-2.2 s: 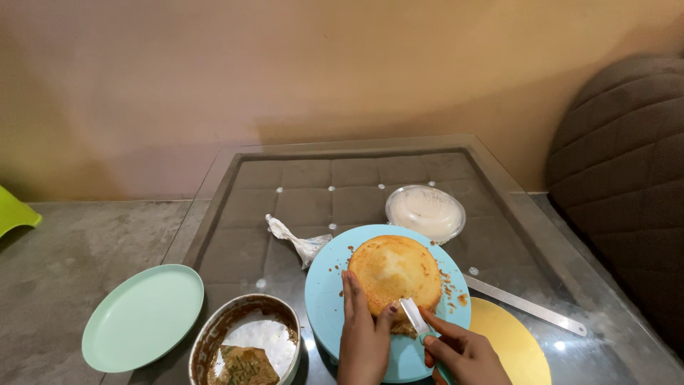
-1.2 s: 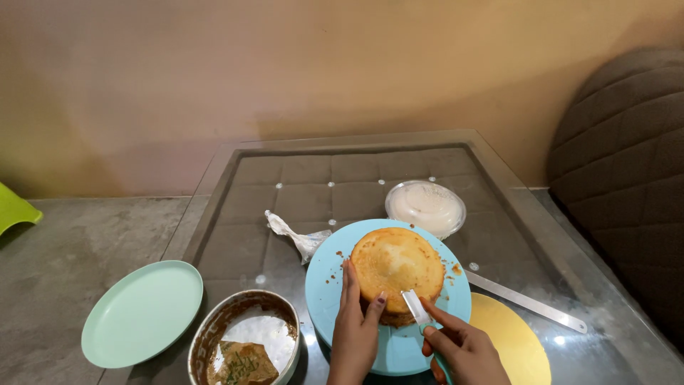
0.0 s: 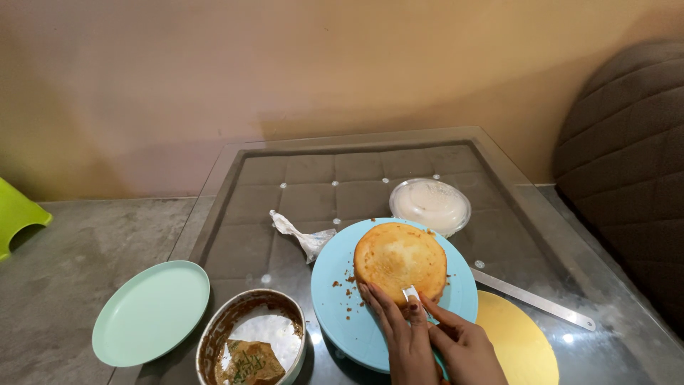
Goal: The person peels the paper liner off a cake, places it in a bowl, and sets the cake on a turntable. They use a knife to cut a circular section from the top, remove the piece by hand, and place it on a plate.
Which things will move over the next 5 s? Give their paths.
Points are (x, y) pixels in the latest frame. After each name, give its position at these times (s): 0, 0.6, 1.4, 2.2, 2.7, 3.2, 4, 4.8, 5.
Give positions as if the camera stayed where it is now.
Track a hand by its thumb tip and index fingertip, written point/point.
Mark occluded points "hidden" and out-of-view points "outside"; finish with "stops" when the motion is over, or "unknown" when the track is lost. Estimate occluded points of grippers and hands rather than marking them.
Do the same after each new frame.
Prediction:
knife with teal handle: (421, 313) (423, 320) (415, 317) (414, 317) (413, 316) (412, 315) (412, 317) (402, 291) (403, 291)
left hand: (412, 299)/(370, 285) (374, 277)/(352, 255) (377, 293)/(357, 270) (351, 273)/(338, 253) (371, 285)/(350, 265) (380, 287)/(353, 268) (383, 285)/(354, 268) (406, 292)/(363, 277) (412, 290)/(360, 278)
right hand: (427, 326)/(421, 301) (422, 322)/(419, 298) (415, 323)/(411, 299) (414, 321)/(409, 298) (411, 320)/(408, 295) (413, 318)/(409, 293) (411, 317)/(407, 293) (422, 317)/(417, 295) (426, 317)/(418, 298)

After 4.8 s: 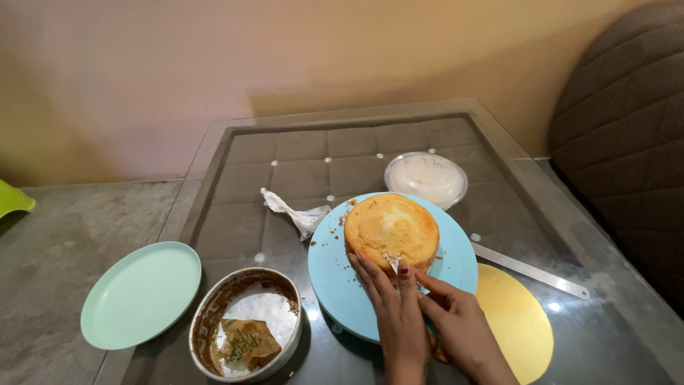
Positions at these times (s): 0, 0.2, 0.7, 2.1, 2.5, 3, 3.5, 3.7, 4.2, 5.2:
knife with teal handle: (398, 267) (400, 267) (419, 294) (423, 267) (454, 262) (441, 275) (437, 274) (431, 275) (424, 273) (403, 268)
left hand: (402, 267)/(358, 254) (409, 265)/(355, 255) (399, 257)/(356, 234) (395, 252)/(369, 225) (405, 267)/(379, 225) (405, 261)/(390, 222) (407, 254)/(386, 213) (405, 253)/(373, 212) (396, 243)/(363, 215) (382, 232)/(360, 218)
right hand: (419, 293)/(413, 271) (423, 293)/(415, 274) (418, 293)/(414, 269) (433, 281)/(436, 251) (459, 288)/(474, 258) (446, 302)/(465, 272) (436, 300)/(463, 272) (436, 292)/(462, 265) (407, 260)/(424, 230) (400, 249)/(416, 212)

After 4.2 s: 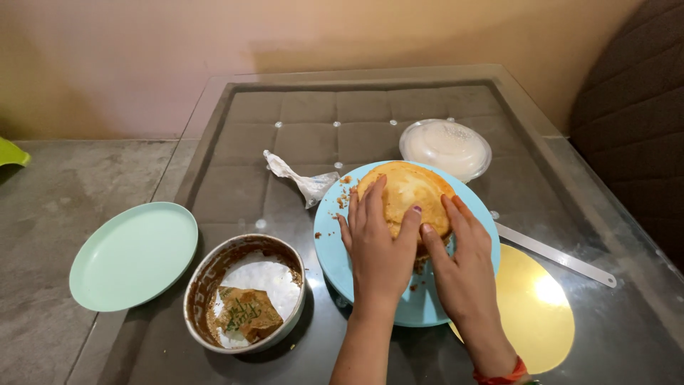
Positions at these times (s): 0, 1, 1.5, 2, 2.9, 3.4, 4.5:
knife with teal handle: (458, 245) (443, 237) (443, 237) (460, 260) (446, 220) (441, 219) (473, 210)
left hand: (417, 211)/(381, 179) (404, 198)/(377, 182) (433, 228)/(395, 182) (414, 229)/(377, 190) (418, 232)/(381, 187) (423, 221)/(380, 182) (426, 211)/(399, 164)
right hand: (427, 231)/(447, 199) (419, 218)/(439, 179) (474, 223)/(484, 198) (451, 253)/(473, 224) (461, 231)/(453, 200) (455, 229)/(452, 196) (452, 231)/(457, 198)

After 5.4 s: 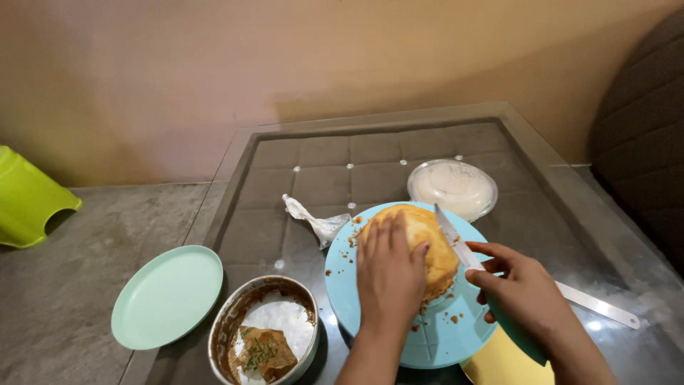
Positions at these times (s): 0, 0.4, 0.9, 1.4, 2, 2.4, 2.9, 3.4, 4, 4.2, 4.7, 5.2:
knife with teal handle: (476, 269) (491, 268) (495, 281) (473, 280) (471, 272) (471, 273) (471, 275) (489, 290) (483, 285) (477, 287) stops
round sponge cake: (411, 252) (418, 248) (418, 247) (418, 246) (417, 247) (417, 251) (413, 255) (433, 262) (427, 267) stops
left hand: (425, 243)/(396, 214) (423, 274)/(391, 234) (426, 263)/(402, 220) (424, 260)/(399, 222) (434, 262)/(402, 222) (426, 254)/(400, 219) (437, 263)/(411, 227) (426, 261)/(402, 220) (415, 260)/(392, 220) (417, 265)/(393, 220) (408, 262)/(399, 222) (420, 266)/(401, 222)
right hand: (467, 271)/(469, 248) (487, 273)/(485, 245) (495, 288)/(485, 263) (471, 284)/(462, 257) (470, 278)/(465, 248) (471, 279)/(464, 248) (465, 280)/(462, 251) (477, 296)/(479, 258) (479, 289)/(471, 254) (471, 293)/(467, 255) (465, 299)/(460, 260) (464, 295)/(464, 258)

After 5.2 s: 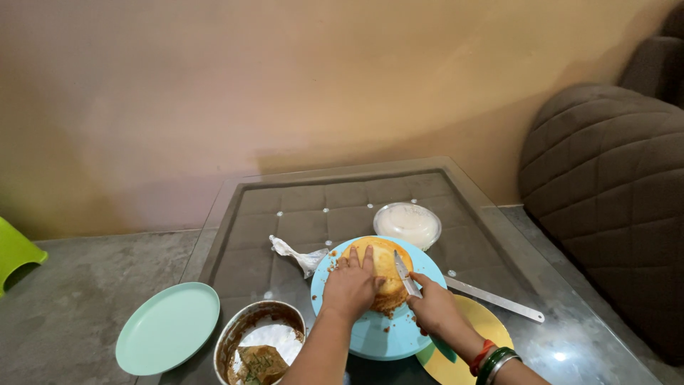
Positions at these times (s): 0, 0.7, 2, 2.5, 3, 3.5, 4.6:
knife with teal handle: (416, 292) (424, 301) (414, 290) (405, 267) (414, 276) (423, 226) (311, 258)
thin circular cake piece: hidden hidden (380, 263) (382, 267) (374, 267) (361, 205) (269, 260)
left hand: (381, 281)/(365, 250) (395, 274)/(398, 255) (391, 265)/(353, 244) (377, 258)/(354, 243) (371, 252)/(343, 247) (359, 195)/(336, 187) (237, 246)/(249, 246)
right hand: (411, 298)/(412, 273) (415, 300)/(414, 276) (408, 294)/(414, 271) (396, 273)/(400, 270) (393, 261)/(389, 262) (406, 206)/(399, 212) (289, 240)/(294, 254)

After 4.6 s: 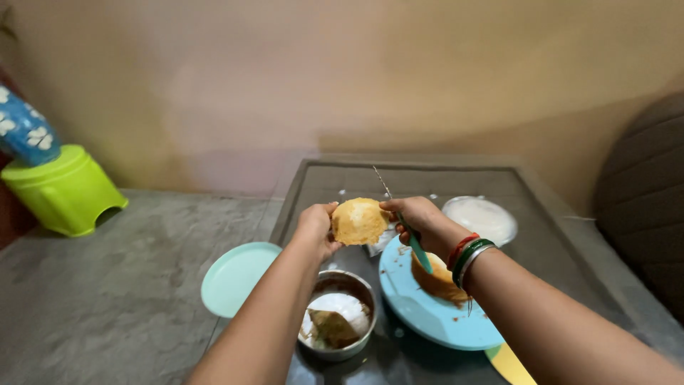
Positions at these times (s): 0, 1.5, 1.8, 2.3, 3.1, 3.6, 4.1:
knife with teal handle: (404, 222) (313, 271) (329, 265) (420, 227) (498, 272) (489, 264) (506, 264)
round sponge cake: (444, 275) (444, 275) (444, 275) (444, 275) (438, 254) (442, 245) (444, 242)
thin circular cake piece: (359, 221) (291, 284) (307, 276) (287, 288) stops
left hand: (333, 204)/(341, 206) (271, 267)/(274, 275) (294, 260)/(266, 267) (396, 249)/(377, 239) (462, 275)/(403, 240) (459, 267)/(411, 236) (449, 259)/(409, 237)
right hand: (385, 203)/(388, 217) (297, 268)/(300, 273) (306, 258)/(314, 263) (415, 219)/(412, 205) (494, 263)/(501, 252) (487, 264)/(491, 245) (490, 258)/(486, 247)

